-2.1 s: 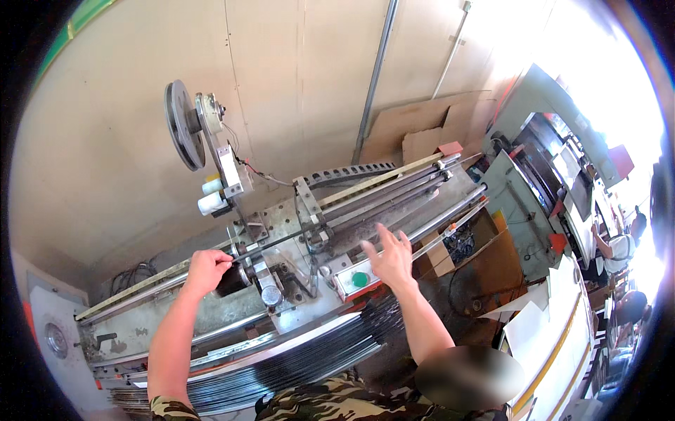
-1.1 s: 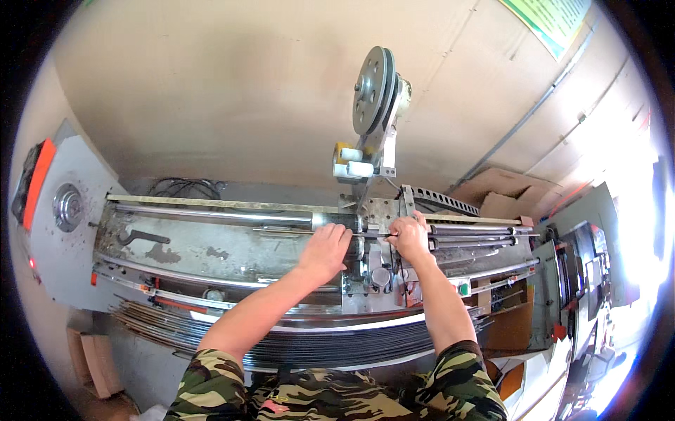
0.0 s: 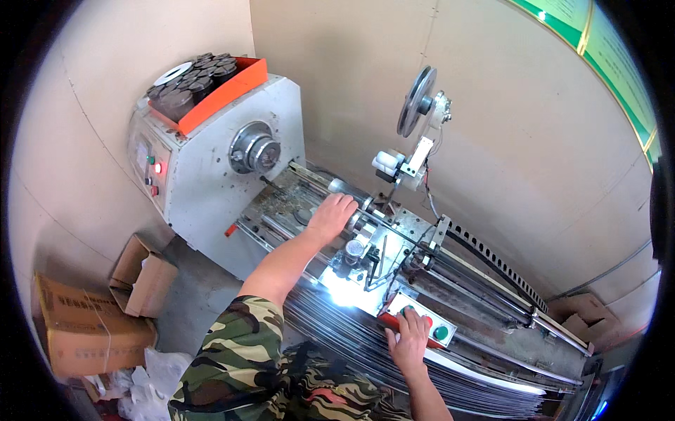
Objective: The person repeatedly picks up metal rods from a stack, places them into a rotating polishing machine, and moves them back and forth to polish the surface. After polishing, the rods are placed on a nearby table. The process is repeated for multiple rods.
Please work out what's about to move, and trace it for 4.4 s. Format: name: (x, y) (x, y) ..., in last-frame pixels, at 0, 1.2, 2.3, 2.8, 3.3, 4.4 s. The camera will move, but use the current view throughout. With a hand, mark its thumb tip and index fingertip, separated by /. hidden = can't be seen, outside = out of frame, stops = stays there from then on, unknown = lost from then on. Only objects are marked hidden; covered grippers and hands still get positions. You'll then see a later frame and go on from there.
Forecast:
thin dark metal rod: (395, 232) (352, 205) (351, 206) (351, 204) (346, 202) (346, 201)
left hand: (345, 214)/(353, 205) (281, 187)/(288, 166) (276, 165)/(281, 162) (277, 164)/(280, 163) (276, 164)/(282, 162) (287, 169)/(296, 165)
right hand: (389, 333)/(399, 316) (401, 258)/(426, 238) (401, 256)/(425, 236) (400, 251)/(424, 233) (399, 247)/(423, 234) (378, 227)/(401, 222)

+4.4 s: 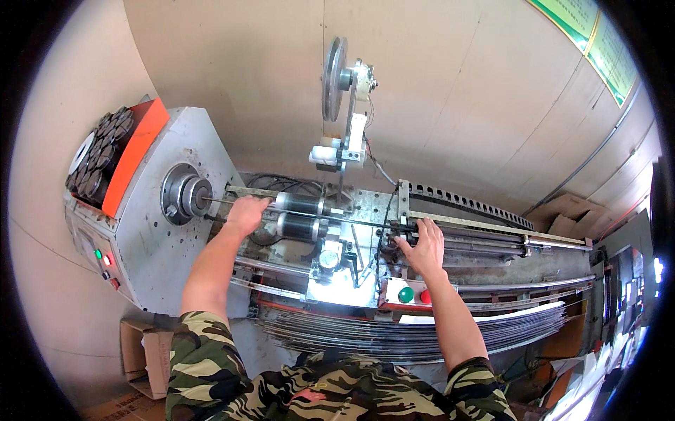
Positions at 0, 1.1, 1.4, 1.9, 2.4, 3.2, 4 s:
thin dark metal rod: (343, 220) (332, 217) (325, 215) (313, 218) (304, 215) (297, 213) (288, 211)
left hand: (257, 212)/(265, 202) (258, 209)/(261, 206) (258, 212)/(262, 208) (272, 215)/(273, 214) (275, 215)/(276, 214) (245, 208)/(251, 204) (221, 203)/(228, 198)

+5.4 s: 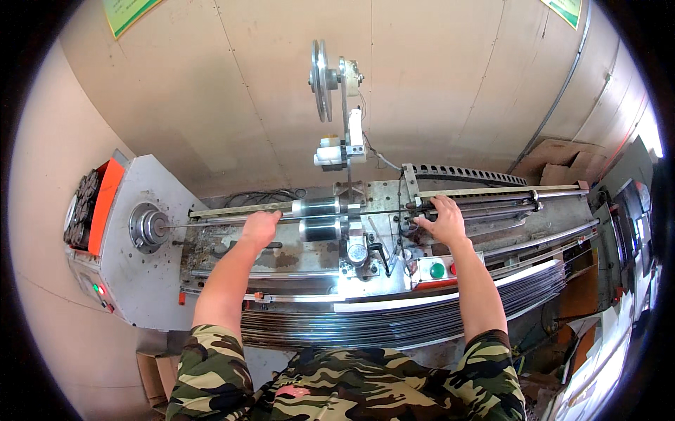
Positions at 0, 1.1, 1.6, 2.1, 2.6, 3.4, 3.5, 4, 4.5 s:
thin dark metal rod: (295, 218) (292, 220) (285, 222) (291, 220) (307, 217) (290, 218) (287, 218) (273, 221) (276, 218)
left hand: (271, 223)/(276, 217) (260, 226)/(264, 222) (231, 227)/(237, 223) (245, 226)/(251, 221) (285, 220)/(290, 217) (299, 221)/(302, 217) (289, 222)/(294, 217) (241, 226)/(248, 220) (228, 224)/(234, 220)
right hand: (418, 220)/(433, 200) (413, 212)/(427, 194) (379, 212)/(387, 201) (384, 209)/(391, 200) stops

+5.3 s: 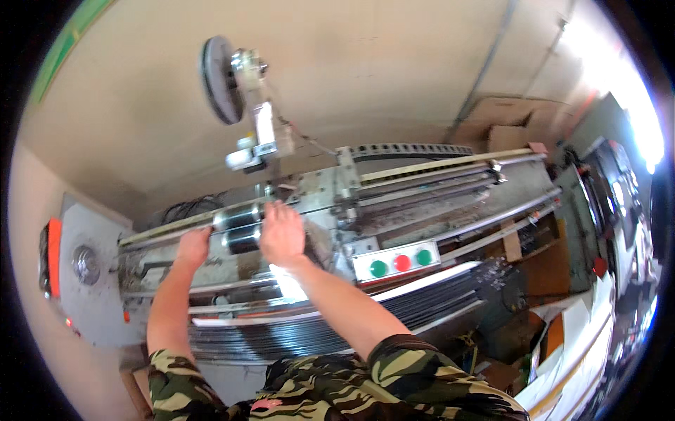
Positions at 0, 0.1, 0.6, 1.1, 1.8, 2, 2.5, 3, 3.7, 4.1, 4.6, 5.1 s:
thin dark metal rod: (206, 236) (204, 235) (203, 241) (201, 241) (199, 244) (200, 246) (204, 246) (207, 245) (201, 240) (191, 242) (169, 245) (158, 244)
left hand: (205, 237)/(209, 232) (209, 238)/(213, 233) (213, 242)/(217, 240) (215, 242)/(219, 239) (222, 242)/(225, 238) (223, 243)/(226, 238) (229, 242)/(236, 234) (237, 239)/(241, 233) (235, 237)/(239, 231) (219, 241)/(224, 234) (183, 245)/(186, 242) (135, 252)/(140, 248)
right hand: (271, 222)/(273, 203) (270, 223)/(273, 204) (270, 226)/(274, 208) (271, 227)/(275, 208) (278, 226)/(282, 208) (281, 227)/(285, 210) (291, 225)/(294, 206) (299, 222)/(302, 204) (301, 219)/(300, 200) (307, 219)/(308, 204) (221, 240)/(224, 228) (209, 240)/(214, 229)

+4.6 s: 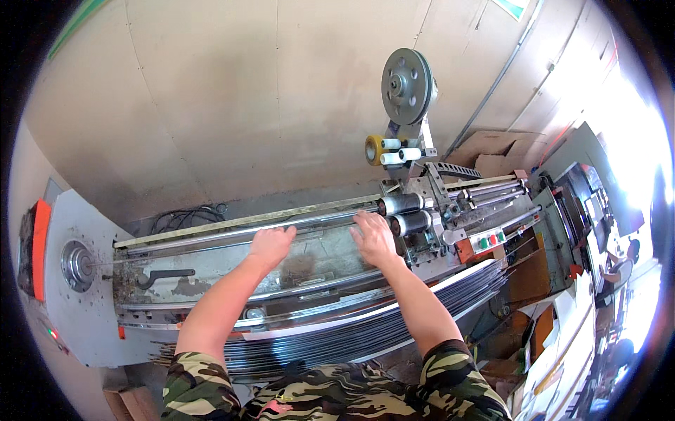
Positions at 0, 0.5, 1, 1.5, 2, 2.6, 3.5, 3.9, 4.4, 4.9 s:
thin dark metal rod: (264, 240) (237, 240) (242, 238) (255, 236) (270, 232) (351, 333) hidden hidden hidden hidden
small bunch of thin black rods: hidden hidden hidden hidden hidden hidden (606, 290) (606, 290) (595, 281) (581, 277)
left hand: (284, 240)/(286, 236) (182, 253)/(188, 247) (138, 255)/(142, 251) (130, 257)/(131, 253) (149, 259)/(149, 252) (279, 352)/(276, 343) (517, 290)/(513, 288) (532, 271)/(529, 270) (542, 259)/(539, 257) (548, 263)/(545, 262)
right hand: (354, 230)/(358, 217) (333, 231)/(339, 219) (318, 231)/(325, 221) (282, 240)/(288, 229) (293, 238)/(292, 235) (384, 333)/(386, 323) (582, 327)/(592, 327) (581, 325)/(589, 324) (584, 321)/(587, 317) (616, 301)/(615, 304)

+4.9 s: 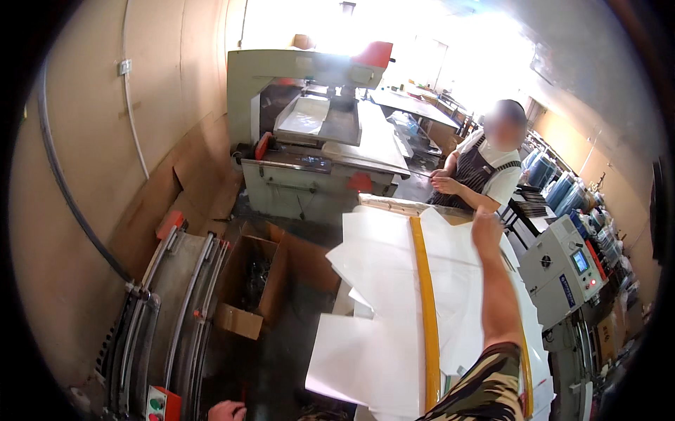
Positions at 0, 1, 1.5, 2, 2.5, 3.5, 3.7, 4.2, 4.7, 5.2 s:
small bunch of thin black rods: (326, 367) outside outside outside outside outside outside hidden hidden hidden
right hand: (477, 215)/(479, 217) outside outside unknown

